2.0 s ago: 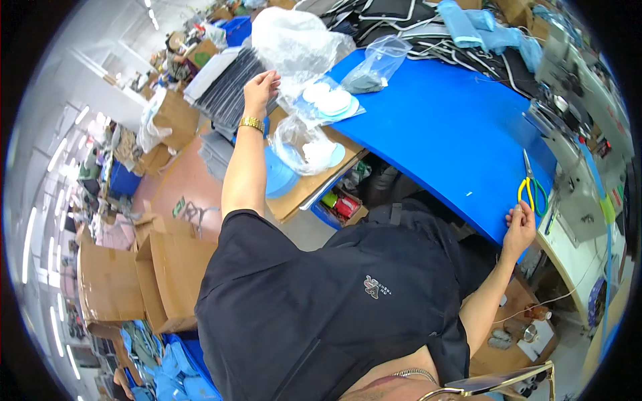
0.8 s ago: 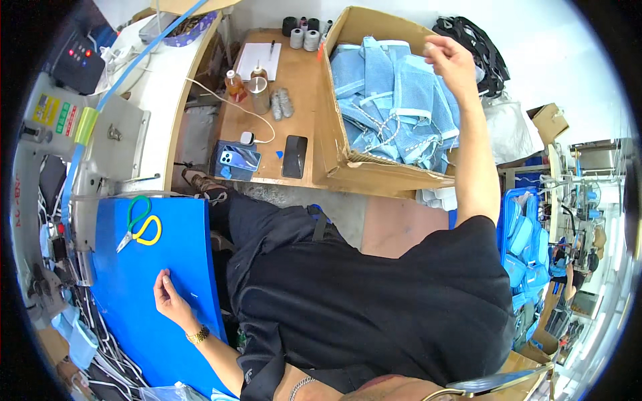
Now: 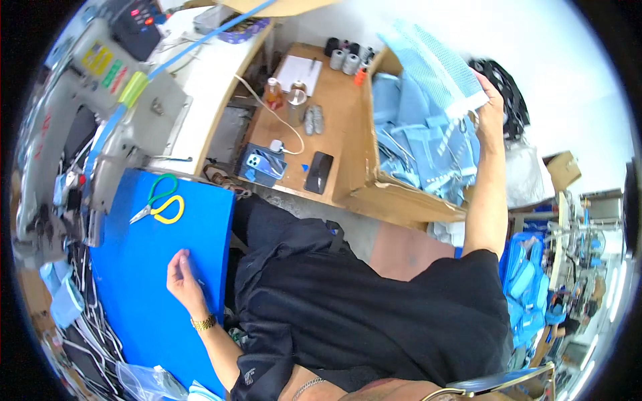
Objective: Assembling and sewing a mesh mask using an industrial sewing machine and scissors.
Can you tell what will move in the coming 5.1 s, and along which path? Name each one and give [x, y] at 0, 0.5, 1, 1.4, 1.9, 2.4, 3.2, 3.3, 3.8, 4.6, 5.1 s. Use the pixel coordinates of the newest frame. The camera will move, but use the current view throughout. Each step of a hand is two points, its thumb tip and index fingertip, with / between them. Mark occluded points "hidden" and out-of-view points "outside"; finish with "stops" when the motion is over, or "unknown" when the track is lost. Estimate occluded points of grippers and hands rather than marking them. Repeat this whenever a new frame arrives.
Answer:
light blue mesh drawstring pouch: [439, 70] [195, 259] [164, 296] [165, 300] [185, 295] [185, 299] [189, 302] [189, 303] [191, 301] [183, 296] [175, 303]
scissors with yellow and green handles: [155, 206] [155, 206] [155, 206] [155, 206] [155, 206] [168, 193] [215, 277] [215, 278] [220, 274] [219, 258] [185, 249]
left hand: [182, 258]/[182, 252] [170, 300]/[148, 281] [182, 322]/[169, 319] [189, 311]/[176, 302] [195, 297]/[197, 291] [195, 298]/[197, 292] [202, 302]/[201, 294] [203, 303]/[202, 296] [205, 300]/[204, 295] [192, 297]/[191, 294] [193, 299]/[175, 302]
right hand: [468, 84]/[462, 70] [191, 210]/[179, 211] [196, 291]/[164, 279] [189, 289]/[180, 291] [190, 264]/[190, 261] [188, 189]/[169, 174] [244, 286]/[211, 267] [244, 287]/[210, 269] [246, 283]/[215, 268] [237, 270]/[217, 252] [195, 273]/[180, 254]

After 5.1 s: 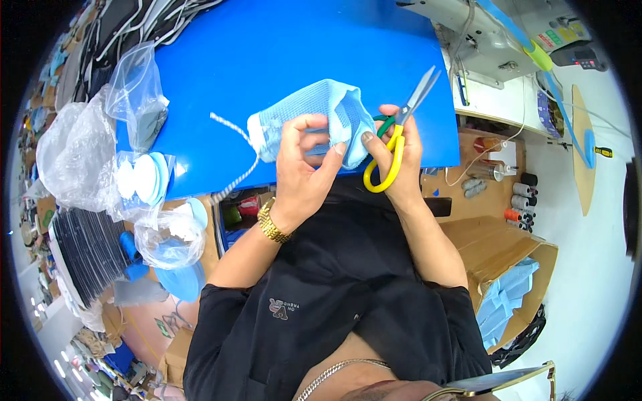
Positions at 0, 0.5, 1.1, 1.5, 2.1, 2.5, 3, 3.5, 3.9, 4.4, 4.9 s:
light blue mesh drawstring pouch: [316, 115] [310, 155] [293, 129] [311, 44] [318, 107] [320, 107] [323, 107] [323, 106] [323, 107] [320, 108] [314, 110]
scissors with yellow and green handles: [400, 122] [381, 108] [411, 63] stops
round light blue fabric piece: [145, 176] [145, 176] [145, 176] [145, 176] [145, 176] [153, 171] [152, 171] [152, 168] [147, 174] [202, 141] [232, 121]
left hand: [342, 145]/[322, 117] [343, 109]/[337, 120] [301, 75]/[301, 79] [329, 108]/[328, 86] [146, 189]/[144, 187] [153, 172]/[143, 177] [140, 177]/[143, 183] [139, 173]/[141, 175] [134, 179]/[131, 178] [184, 134]/[185, 125] [237, 139]/[238, 127]
right hand: [365, 135]/[381, 110] [362, 138]/[362, 104] [422, 77]/[432, 55] [391, 88]/[375, 56] [338, 146]/[336, 139] [341, 145]/[337, 139] [342, 145]/[340, 138] [342, 144]/[340, 138] [341, 145]/[339, 138] [338, 147]/[336, 139] [331, 146]/[331, 137]

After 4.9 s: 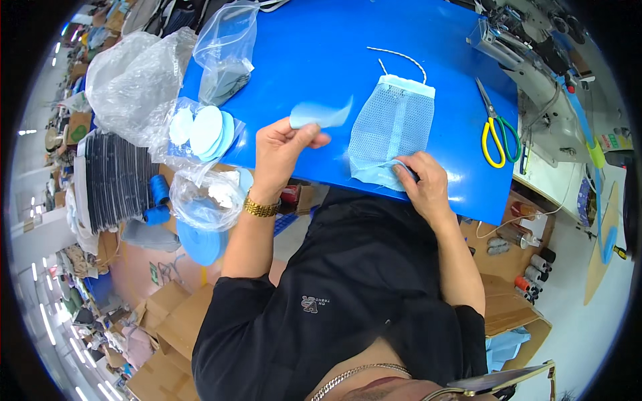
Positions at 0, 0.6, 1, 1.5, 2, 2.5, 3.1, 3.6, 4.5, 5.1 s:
light blue mesh drawstring pouch: [392, 130] [400, 129] [393, 127] [393, 128] [395, 131] [395, 133] [395, 135] [398, 138] [411, 97] [419, 69]
round light blue fabric piece: [321, 114] [361, 136] [347, 154] [374, 176] [378, 183] [376, 182] [377, 191] [382, 192] [360, 119] [451, 52]
left hand: [317, 132]/[320, 121] [345, 125]/[351, 124] [337, 133]/[340, 125] [379, 168]/[378, 161] [384, 161]/[379, 160] [382, 163]/[379, 162] [379, 168]/[370, 163] [379, 167]/[371, 165] [358, 63]/[360, 58] [459, 31]/[459, 30]
right hand: [397, 169]/[400, 161] [395, 166]/[399, 161] [394, 165]/[398, 159] [402, 166]/[400, 164] [392, 176]/[395, 171] [392, 174]/[396, 173] [393, 179]/[402, 177] [394, 177]/[406, 178] [389, 95]/[391, 98] [463, 61]/[455, 64]

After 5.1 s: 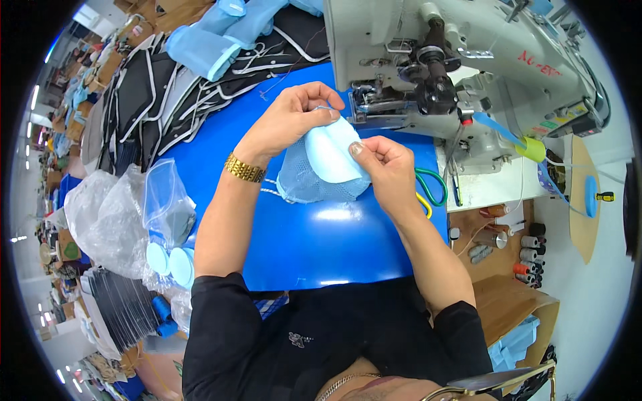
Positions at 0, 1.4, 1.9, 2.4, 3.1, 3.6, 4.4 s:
light blue mesh drawstring pouch: [313, 178] [317, 150] [315, 146] [317, 147] [314, 150] [356, 119] [366, 104]
round light blue fabric piece: [334, 149] [340, 119] [339, 117] [342, 118] [334, 111] [389, 77] [400, 60]
left hand: [338, 117]/[340, 111] [342, 96]/[350, 83] [340, 90]/[347, 75] [344, 93]/[352, 79] [325, 81]/[328, 75] [238, 263]/[239, 263] [217, 300]/[209, 299]
right hand: [351, 147]/[348, 150] [358, 133]/[353, 133] [358, 132]/[349, 132] [358, 131]/[350, 131] [360, 129]/[354, 129] [406, 104]/[393, 102] [416, 95]/[403, 92]

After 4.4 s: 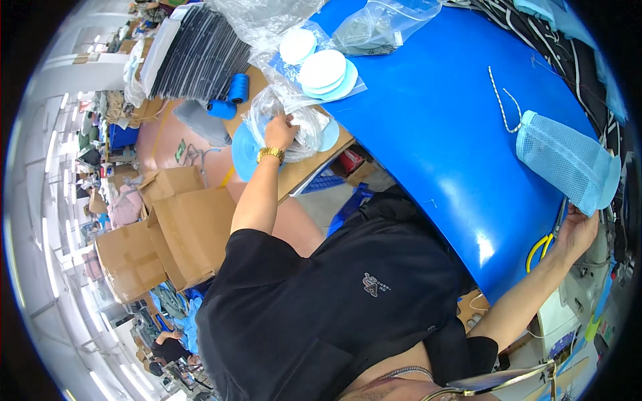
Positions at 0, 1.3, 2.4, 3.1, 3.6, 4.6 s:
light blue mesh drawstring pouch: [567, 160] [582, 174] [582, 174] [571, 164] stops
round light blue fabric piece: [611, 182] [608, 193] [608, 193] [595, 178] [596, 179] [601, 181]
small white label: hidden [521, 173] [587, 179] [580, 175] [581, 176] hidden
left hand: [297, 127]/[290, 120] [522, 176]/[523, 174] [589, 182]/[588, 173] [585, 171]/[573, 162] [586, 171]/[574, 163] [591, 162]/[579, 153]
right hand: [592, 205]/[588, 191] [517, 202]/[524, 188] [583, 189]/[571, 185] [573, 180]/[564, 180] [573, 180]/[566, 179] [582, 179]/[570, 180]

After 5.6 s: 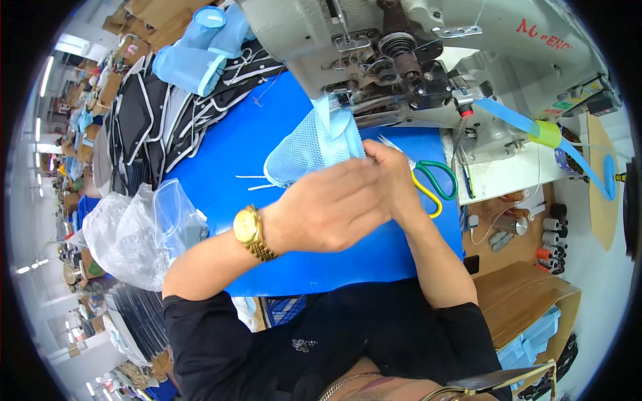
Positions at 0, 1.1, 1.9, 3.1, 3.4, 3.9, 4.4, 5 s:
light blue mesh drawstring pouch: [313, 148] [339, 155] [337, 147] [335, 145] [333, 147] [333, 144] [337, 158] [332, 160]
left hand: [364, 199]/[373, 189] [336, 135]/[346, 120] [331, 133]/[343, 120] [331, 130]/[341, 118] [329, 132]/[341, 119] [321, 126]/[332, 112] [324, 142]/[339, 125] [324, 138]/[338, 122]
right hand: [353, 164]/[360, 167] [351, 141]/[352, 138] [351, 136]/[353, 135] [351, 132]/[360, 138] [353, 132]/[362, 137] [359, 132]/[362, 124] [346, 167]/[358, 167] [348, 141]/[344, 147]

